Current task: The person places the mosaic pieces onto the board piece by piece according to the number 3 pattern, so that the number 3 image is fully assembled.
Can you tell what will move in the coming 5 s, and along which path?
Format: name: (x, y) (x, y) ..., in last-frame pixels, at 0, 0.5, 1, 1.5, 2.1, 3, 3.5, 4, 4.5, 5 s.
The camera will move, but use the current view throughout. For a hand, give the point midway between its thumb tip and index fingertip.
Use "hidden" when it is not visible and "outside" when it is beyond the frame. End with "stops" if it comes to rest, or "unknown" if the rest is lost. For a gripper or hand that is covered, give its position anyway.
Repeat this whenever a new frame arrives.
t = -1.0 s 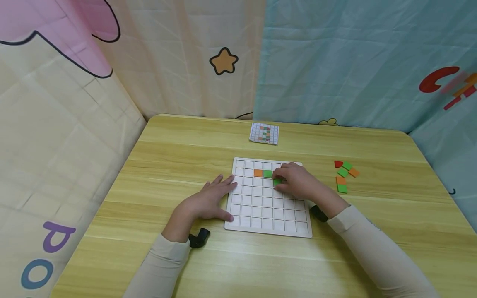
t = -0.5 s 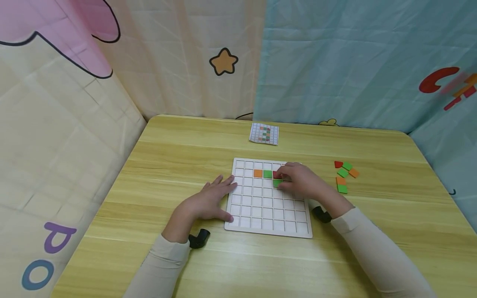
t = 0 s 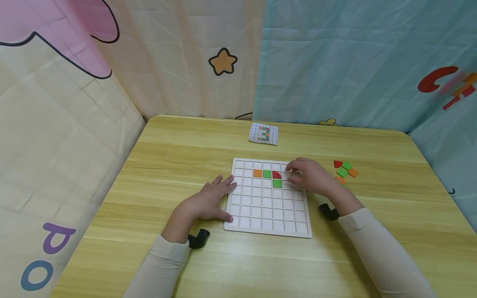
right hand: (286, 177) (302, 175) (321, 177) (336, 178) (341, 180) (339, 182) stops

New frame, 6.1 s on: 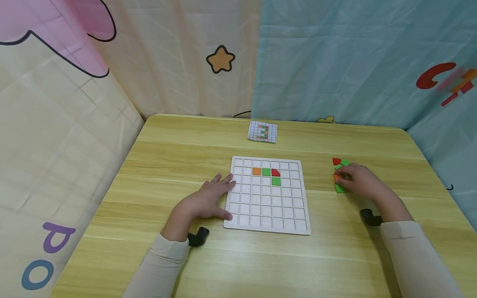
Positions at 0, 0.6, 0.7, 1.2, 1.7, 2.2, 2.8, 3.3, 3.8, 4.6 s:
orange square mosaic tile: (337, 178) (337, 178) (337, 178) (337, 177) (338, 177) (337, 177) (338, 177) (338, 177) (337, 174) (319, 176)
right hand: (335, 179) (335, 179) (335, 179) (335, 179) (336, 179) (336, 178) (336, 178) (337, 177) (334, 176) (317, 179)

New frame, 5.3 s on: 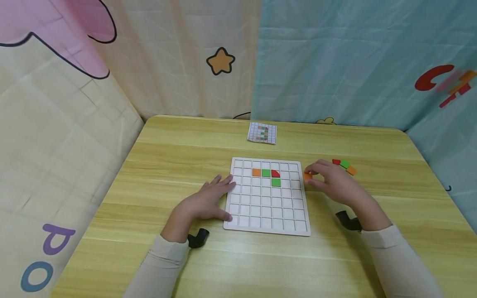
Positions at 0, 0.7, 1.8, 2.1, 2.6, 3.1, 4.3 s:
orange square mosaic tile: (307, 176) (296, 178) (285, 183) (282, 185) (279, 188) (276, 190) (275, 190)
right hand: (304, 180) (293, 182) (281, 187) (278, 189) (274, 192) stops

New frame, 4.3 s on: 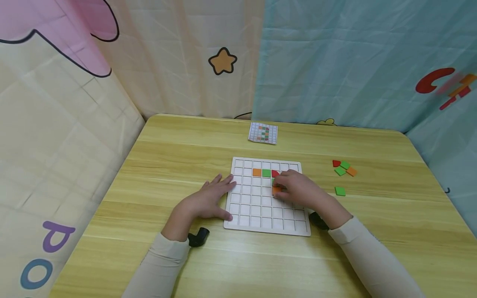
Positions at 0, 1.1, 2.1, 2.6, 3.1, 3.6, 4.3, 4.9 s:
right hand: (273, 194) (273, 194) (289, 189) (313, 190) (332, 191) (341, 192) (339, 193) (338, 194)

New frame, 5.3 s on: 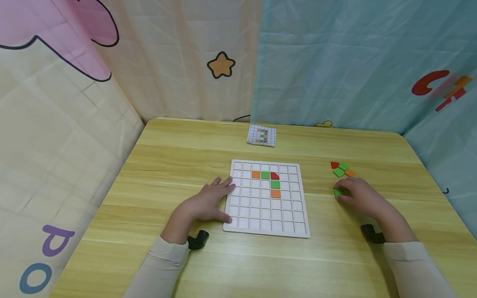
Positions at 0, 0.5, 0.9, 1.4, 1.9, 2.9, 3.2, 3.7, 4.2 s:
green square mosaic tile: (338, 193) (337, 192) (337, 192) (334, 191) (328, 189) (317, 187) (313, 188) (309, 188) (302, 187)
right hand: (335, 196) (335, 195) (335, 194) (333, 194) (327, 192) (315, 190) (311, 191) (307, 191) (299, 190)

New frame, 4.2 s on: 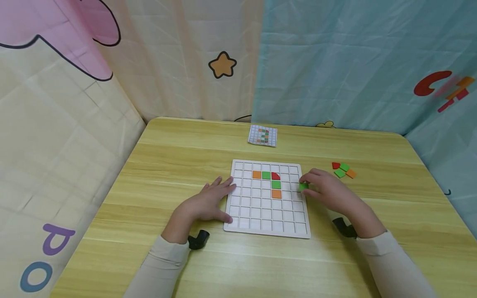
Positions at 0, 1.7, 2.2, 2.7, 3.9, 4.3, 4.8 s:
green square mosaic tile: (303, 187) (280, 186) (272, 189) (268, 190) stops
right hand: (300, 191) (275, 190) (269, 194) (264, 195) stops

